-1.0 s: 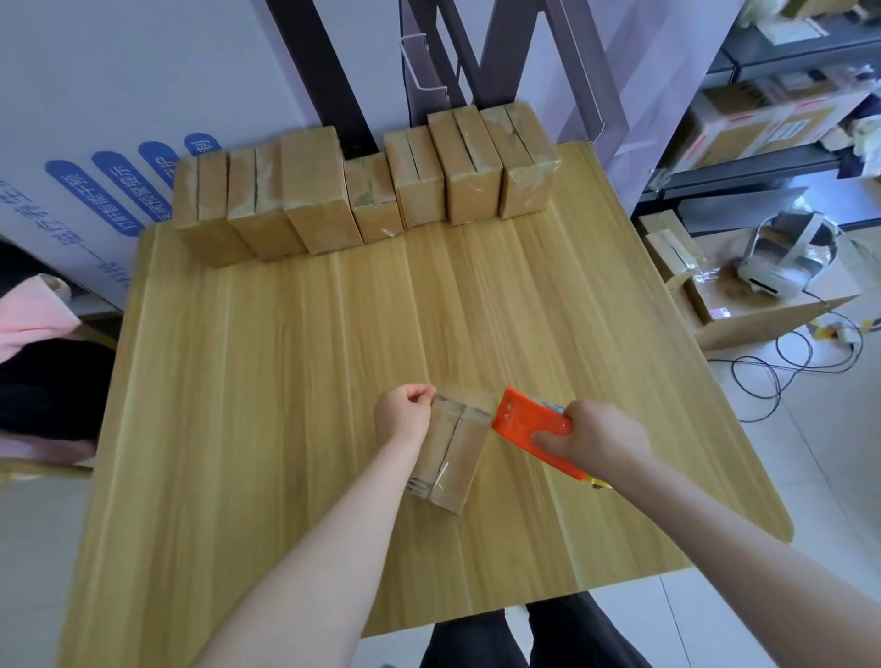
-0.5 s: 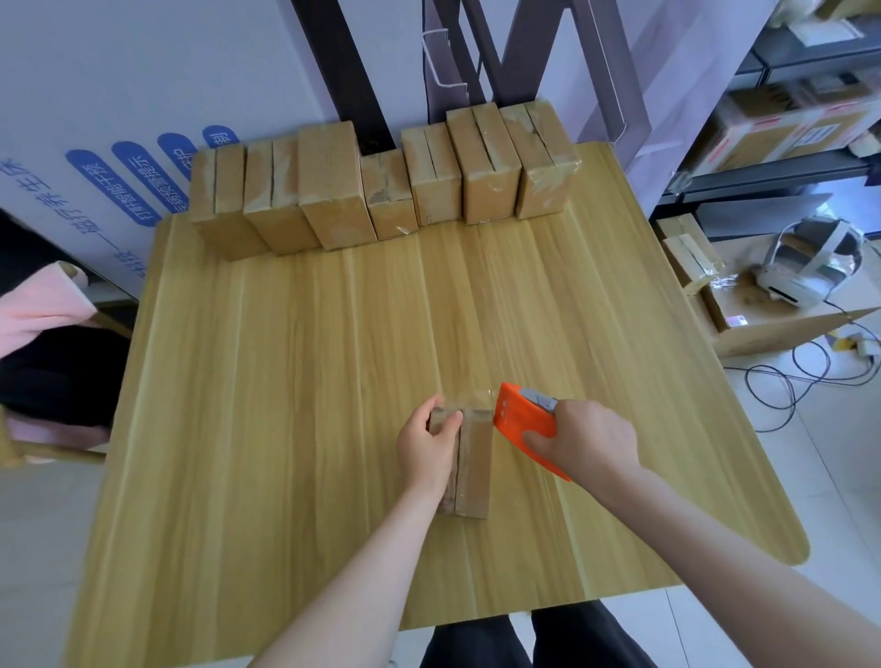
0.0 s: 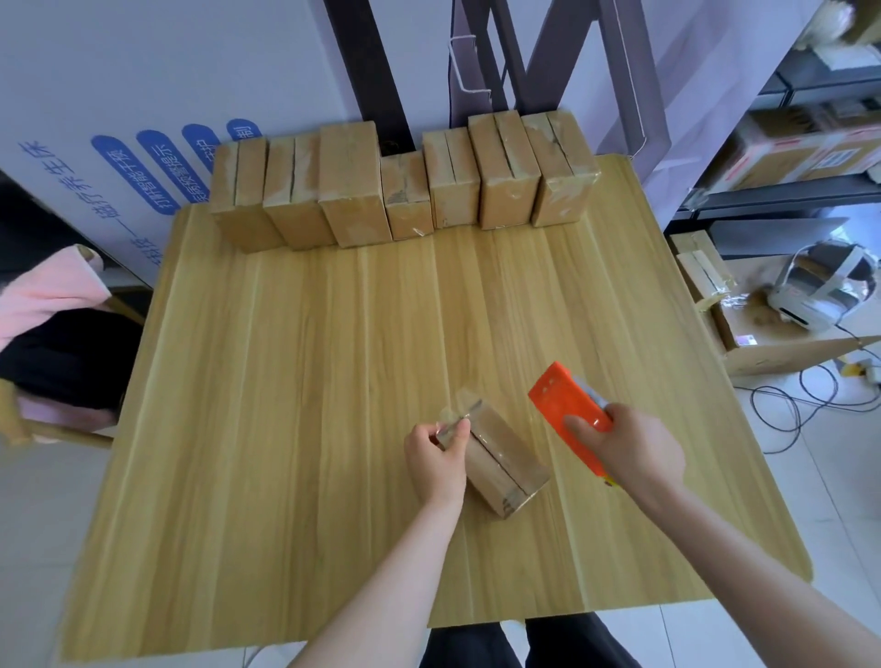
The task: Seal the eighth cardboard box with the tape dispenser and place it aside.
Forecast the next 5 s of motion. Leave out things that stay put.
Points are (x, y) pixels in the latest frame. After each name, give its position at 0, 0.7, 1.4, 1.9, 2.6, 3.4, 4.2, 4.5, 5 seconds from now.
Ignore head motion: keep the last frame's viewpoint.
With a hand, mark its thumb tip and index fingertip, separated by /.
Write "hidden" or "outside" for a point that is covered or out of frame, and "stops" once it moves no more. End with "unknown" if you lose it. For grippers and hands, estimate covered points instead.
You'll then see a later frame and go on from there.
small brown cardboard box: (496, 459) (512, 453) (513, 457) (505, 467) (508, 472) (508, 472) (508, 472) (515, 474) (523, 476)
orange tape dispenser: (575, 417) (555, 399) (555, 400) (555, 423) (580, 434) (588, 431) (633, 499) (625, 493) (622, 455)
left hand: (464, 420)/(445, 431) (495, 414)/(473, 379) (478, 413)/(491, 420) (451, 452)/(419, 436) (520, 357)/(523, 373) (510, 385)/(525, 376) (516, 399)/(511, 399) (507, 399)/(486, 386) (512, 422)/(498, 406)
right hand: (572, 413)/(597, 434) (561, 390)/(565, 425) (558, 394)/(563, 426) (560, 430)/(562, 436) (589, 456)/(590, 448) (585, 432)/(606, 447) (627, 496)/(649, 508) (620, 487)/(645, 499) (603, 457)/(638, 463)

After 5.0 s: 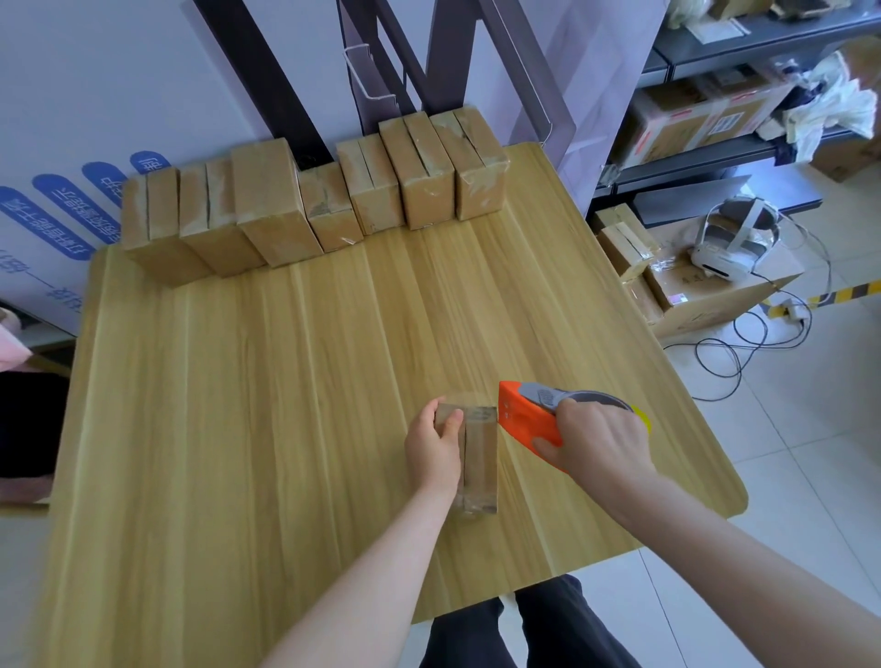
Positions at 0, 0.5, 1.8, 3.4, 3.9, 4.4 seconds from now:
small brown cardboard box: (471, 459) (477, 454) (498, 439) (66, 329) (74, 269) (96, 243)
orange tape dispenser: (553, 420) (548, 416) (530, 360) (219, 323) (231, 313) (276, 322)
left hand: (456, 409)/(442, 396) (451, 407)/(438, 408) (472, 376)/(474, 404) (20, 369)/(57, 382) (75, 295)/(63, 309) (114, 293)/(119, 289)
right hand: (537, 426)/(568, 425) (542, 413)/(550, 394) (535, 355)/(532, 382) (218, 321)/(221, 339) (228, 315)/(233, 323) (278, 335)/(290, 333)

